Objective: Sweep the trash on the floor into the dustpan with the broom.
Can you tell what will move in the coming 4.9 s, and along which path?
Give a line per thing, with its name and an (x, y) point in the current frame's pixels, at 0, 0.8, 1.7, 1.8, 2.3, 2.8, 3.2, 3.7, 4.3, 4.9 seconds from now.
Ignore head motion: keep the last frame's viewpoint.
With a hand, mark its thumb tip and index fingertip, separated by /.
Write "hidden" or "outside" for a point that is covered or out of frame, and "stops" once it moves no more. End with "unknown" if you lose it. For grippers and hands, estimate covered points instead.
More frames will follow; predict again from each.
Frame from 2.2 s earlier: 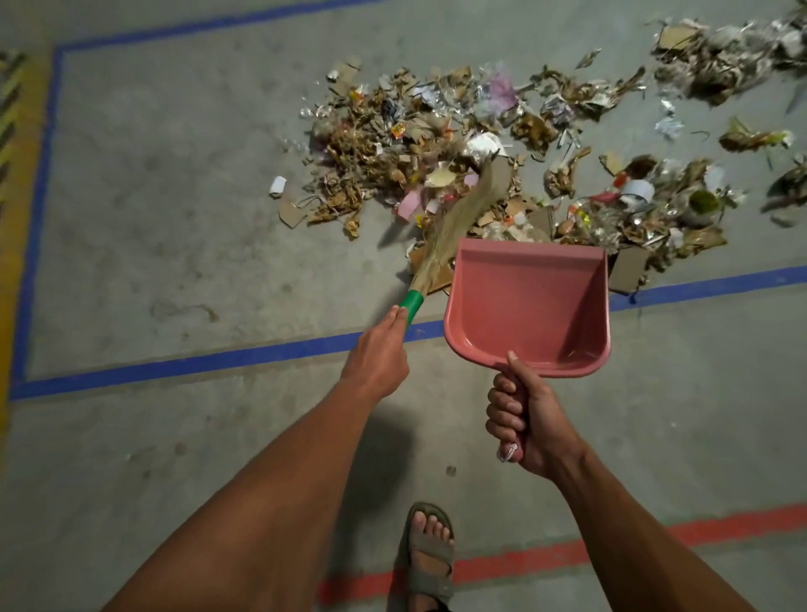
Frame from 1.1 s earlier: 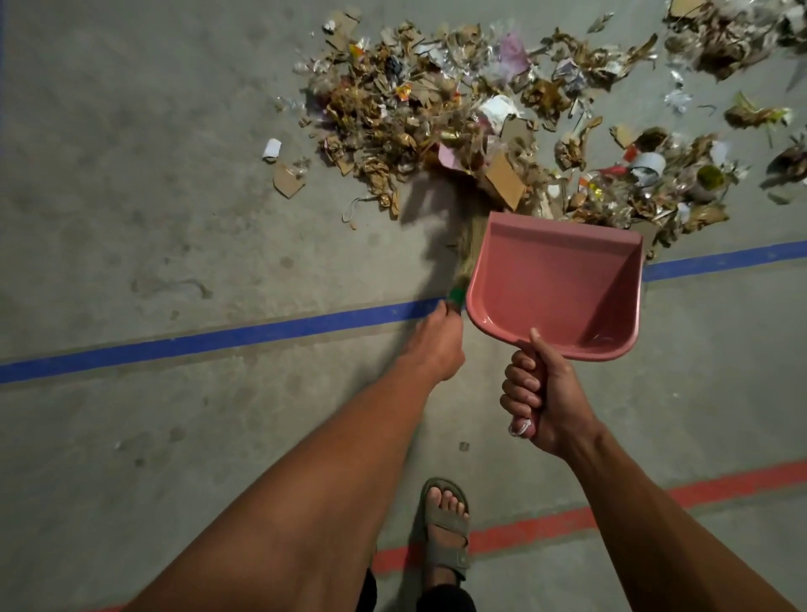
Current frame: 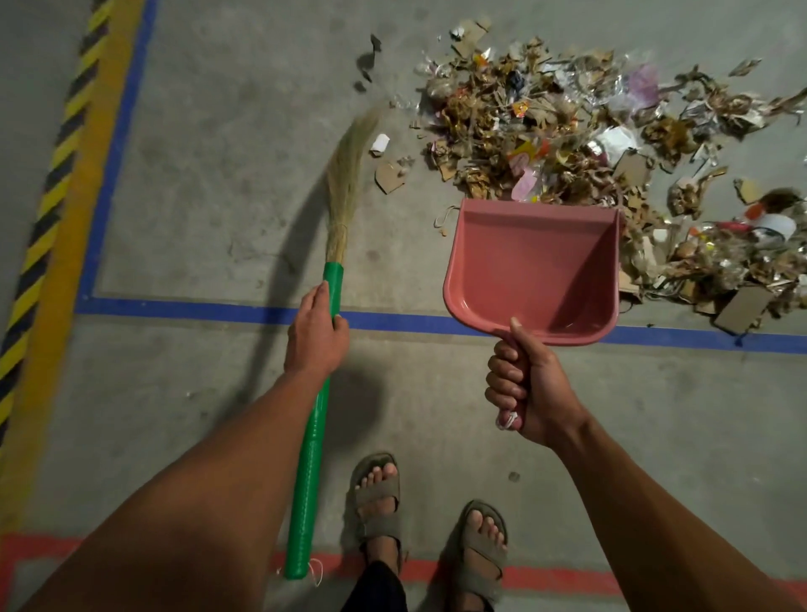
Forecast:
grass broom with green handle: (332, 280) (462, 272) (442, 199) (473, 193) (449, 193) (395, 275) (512, 325) (463, 241) (262, 77) (403, 118)
pink plastic dustpan: (533, 274) (547, 240) (562, 151) (579, 154) (628, 174) (675, 245) (688, 330) (648, 184) (414, 61) (455, 80)
pile of cardboard, paper and plastic scraps: (599, 164) (560, 116) (598, 58) (605, 60) (639, 51) (678, 130) (685, 188) (698, 96) (501, 43) (522, 41)
left hand: (336, 317)/(320, 285) (440, 307)/(449, 294) (432, 226)/(432, 205) (456, 225)/(460, 198) (424, 235)/(437, 197) (399, 320)/(384, 286) (513, 351)/(500, 329) (447, 286)/(444, 247) (272, 95)/(260, 89) (373, 149)/(392, 128)
right hand: (510, 320)/(519, 359) (518, 281)/(516, 315) (537, 192)/(539, 222) (551, 194)/(552, 225) (588, 214)/(585, 252) (623, 286)/(617, 332) (643, 363)/(644, 407) (603, 241)/(607, 283) (394, 104)/(390, 130) (430, 116)/(424, 139)

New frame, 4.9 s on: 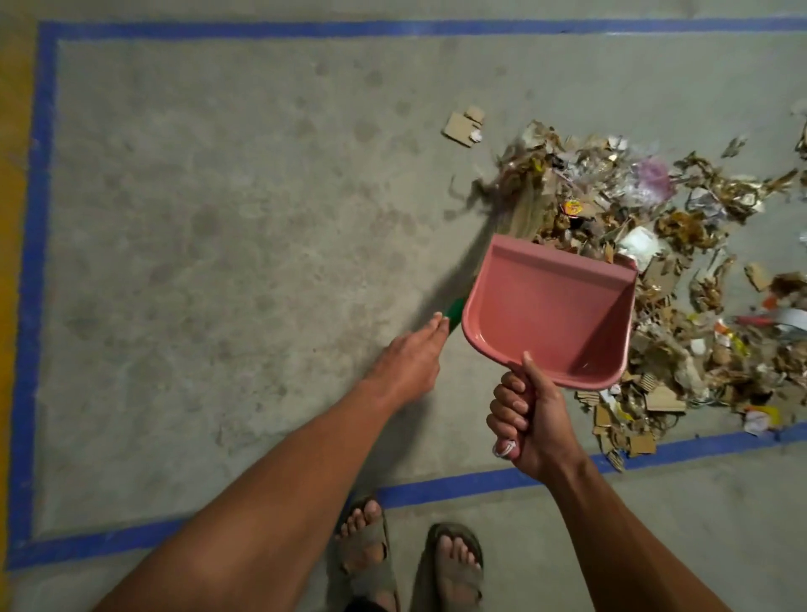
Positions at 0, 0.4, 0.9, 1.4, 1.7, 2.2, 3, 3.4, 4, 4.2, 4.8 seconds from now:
grass broom with green handle: (455, 312) (441, 272) (390, 186) (479, 181) (412, 106) (495, 194) (513, 163) (500, 224) (571, 114) (583, 65) (682, 144)
pink plastic dustpan: (552, 313) (590, 308) (611, 203) (634, 194) (642, 117) (602, 180) (698, 213) (674, 237) (766, 169) (774, 146) outside
pile of cardboard, paper and plastic scraps: (649, 284) (726, 266) (752, 241) (781, 214) (774, 190) (703, 189) outside (777, 228) outside outside outside
left hand: (425, 358)/(440, 320) (406, 318)/(427, 273) (387, 225)/(374, 190) (451, 225)/(461, 182) (399, 146)/(393, 110) (470, 219)/(482, 197) (478, 197)/(495, 161) (481, 245)/(485, 228) (525, 139)/(552, 112) (553, 92)/(563, 72) (646, 155)/(671, 145)
right hand: (521, 354)/(523, 393) (555, 353)/(560, 392) (578, 255)/(584, 293) (603, 243)/(609, 281) (603, 169)/(605, 207) (562, 213)/(555, 241) (640, 245)/(627, 276) (623, 266)/(610, 296) (698, 198)/(682, 223) (708, 172)/(693, 195) (767, 154)/(752, 172)

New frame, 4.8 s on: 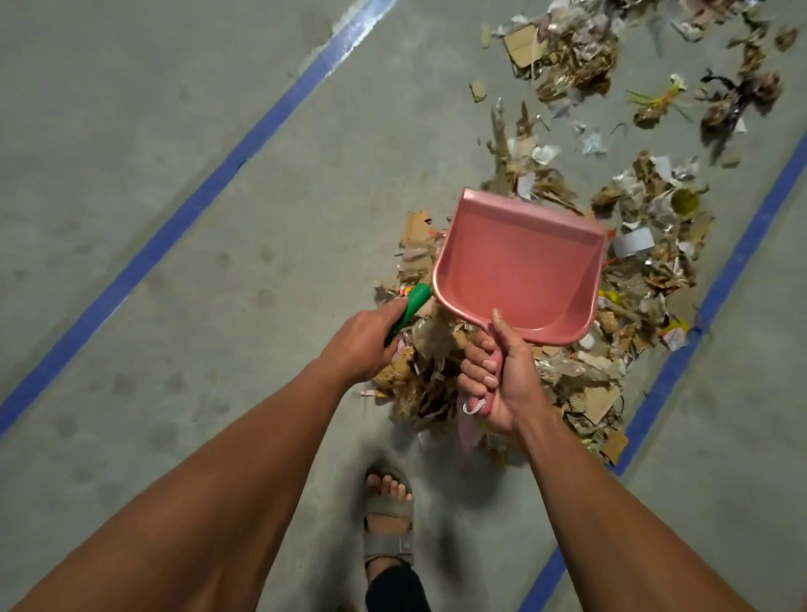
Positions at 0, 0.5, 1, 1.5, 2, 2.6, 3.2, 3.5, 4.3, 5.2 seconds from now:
grass broom with green handle: (417, 297) (366, 203) (412, 192) outside (483, 27) outside outside outside (269, 397) (418, 219)
pink plastic dustpan: (522, 269) (566, 216) (517, 172) (539, 38) (576, 31) outside outside (558, 18) (261, 541) (339, 411)
pile of cardboard, paper and plastic scraps: (593, 322) (630, 292) (583, 242) (594, 115) (637, 47) outside outside outside (455, 223) (542, 253)
left hand: (398, 339)/(409, 303) (348, 249)/(350, 209) (369, 220)/(396, 203) (351, 31)/(347, 25) (439, 46)/(471, 24) outside outside outside (222, 370)/(273, 385) (385, 211)/(422, 218)
right hand: (487, 313)/(489, 351) (520, 264)/(515, 302) (468, 210)/(452, 239) (484, 82)/(468, 109) (527, 60)/(513, 77) outside outside (492, 29)/(453, 29) (222, 474)/(166, 468) (293, 374)/(244, 369)

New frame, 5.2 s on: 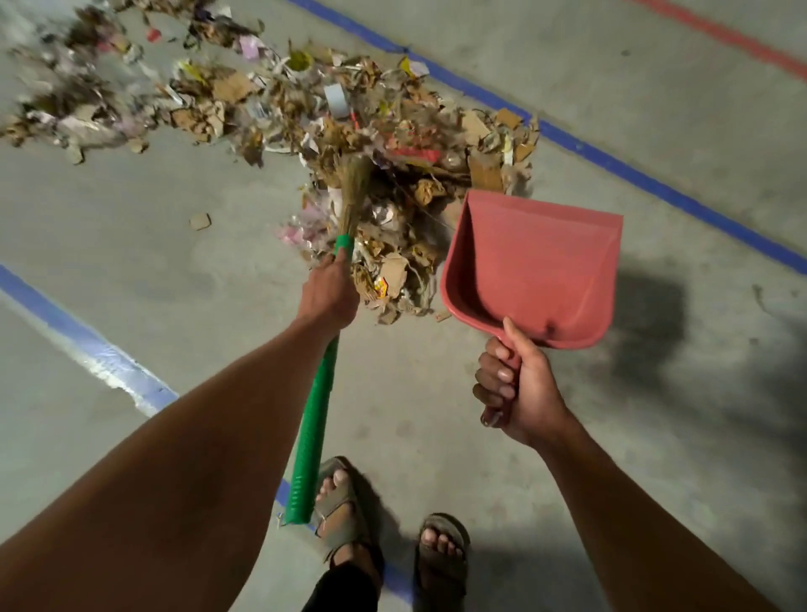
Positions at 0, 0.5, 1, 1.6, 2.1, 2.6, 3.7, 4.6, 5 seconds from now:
grass broom with green handle: (344, 247) (300, 217) (459, 183) (498, 216) (404, 136) (422, 140) (459, 94) (452, 140) (484, 273)
pink plastic dustpan: (533, 270) (519, 215) (590, 172) (614, 148) (586, 127) (574, 119) (601, 100) (612, 135) (669, 135)
pile of cardboard, paper and plastic scraps: (359, 158) (343, 143) (356, 161) (356, 161) (332, 138) (337, 127) (363, 106) (368, 96) (349, 119)
left hand: (338, 277)/(342, 246) (304, 255)/(294, 220) (452, 232)/(441, 187) (492, 243)/(498, 214) (409, 159)/(404, 141) (427, 166)/(415, 143) (466, 130)/(458, 100) (453, 186)/(449, 147) (465, 306)/(477, 276)
right hand: (504, 321)/(505, 359) (481, 273)/(481, 316) (537, 226)/(531, 265) (575, 183)/(575, 209) (554, 162)/(556, 189) (540, 156)/(540, 186) (568, 134)/(570, 160) (573, 174)/(573, 203) (616, 182)/(618, 214)

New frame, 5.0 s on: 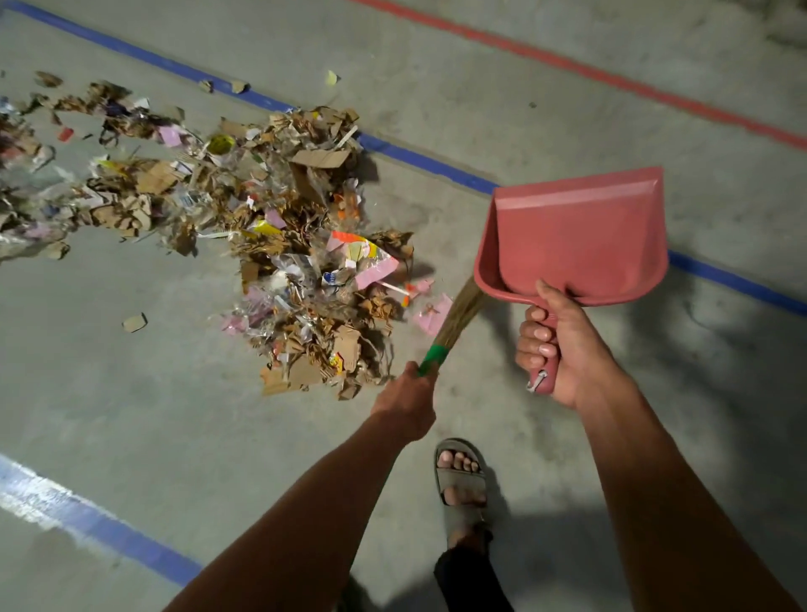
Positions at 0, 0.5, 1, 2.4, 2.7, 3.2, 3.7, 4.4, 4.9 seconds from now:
grass broom with green handle: (435, 356) (279, 308) (330, 302) (447, 291) (346, 299) (371, 456) (269, 352) (280, 394) (151, 301)
pink plastic dustpan: (574, 240) (546, 332) (578, 274) (581, 212) (534, 273) (520, 378) (481, 384) (451, 320) (311, 373)
pile of cardboard, paper and plastic scraps: (277, 221) (265, 217) (267, 211) (267, 211) (270, 218) (222, 256) (227, 253) (200, 216) (123, 225)
left hand: (421, 394)/(429, 358) (281, 339)/(275, 302) (338, 347)/(325, 308) (439, 336)/(442, 290) (346, 352)/(350, 300) (339, 496)/(371, 453) (250, 384)/(269, 347) (242, 437)/(277, 396) (124, 341)/(152, 304)
right hand: (536, 281)/(543, 315) (508, 370)/(514, 414) (530, 322)/(540, 367) (550, 252)/(562, 280) (505, 313)/(514, 344) (488, 402)/(493, 441) (456, 415)/(462, 454) (424, 357)/(432, 395) (290, 404)/(286, 443)

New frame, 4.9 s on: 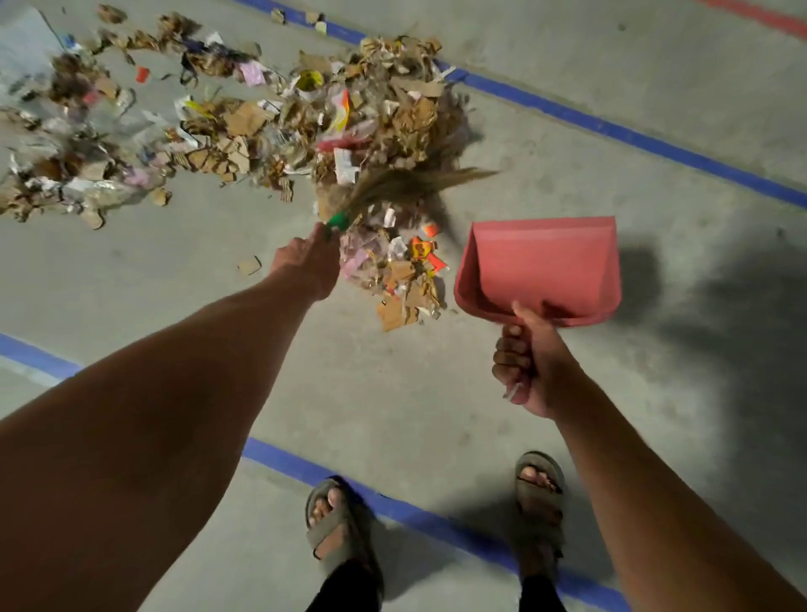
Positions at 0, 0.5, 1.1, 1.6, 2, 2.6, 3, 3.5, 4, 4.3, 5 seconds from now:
grass broom with green handle: (338, 223) (332, 266) (297, 315) (281, 248) (267, 221) (336, 253) (298, 284) (191, 209) outside outside (36, 242)
pink plastic dustpan: (541, 273) (504, 244) (489, 325) (454, 276) (433, 247) (455, 237) (440, 268) (328, 167) (124, 124) (28, 93) (48, 124)
pile of cardboard, paper and plastic scraps: (340, 139) (292, 134) (305, 157) (273, 126) (256, 123) (246, 117) (259, 133) (187, 87) (98, 19) (67, 35) (105, 80)
left hand: (320, 261)/(334, 227) (308, 311)/(329, 269) (279, 338)/(302, 312) (260, 272)/(272, 248) (251, 254)/(259, 224) (318, 293)/(325, 258) (284, 307)/(295, 284) (184, 252)/(178, 213) outside outside (14, 273)/(27, 249)
right hand: (511, 305)/(522, 336) (473, 280)/(477, 314) (461, 353)/(466, 386) (426, 308)/(431, 342) (408, 283)/(409, 316) (427, 274)/(429, 308) (414, 302)/(416, 334) (313, 220)/(317, 253) (129, 182)/(132, 204) (41, 143)/(45, 162) (57, 165)/(61, 179)

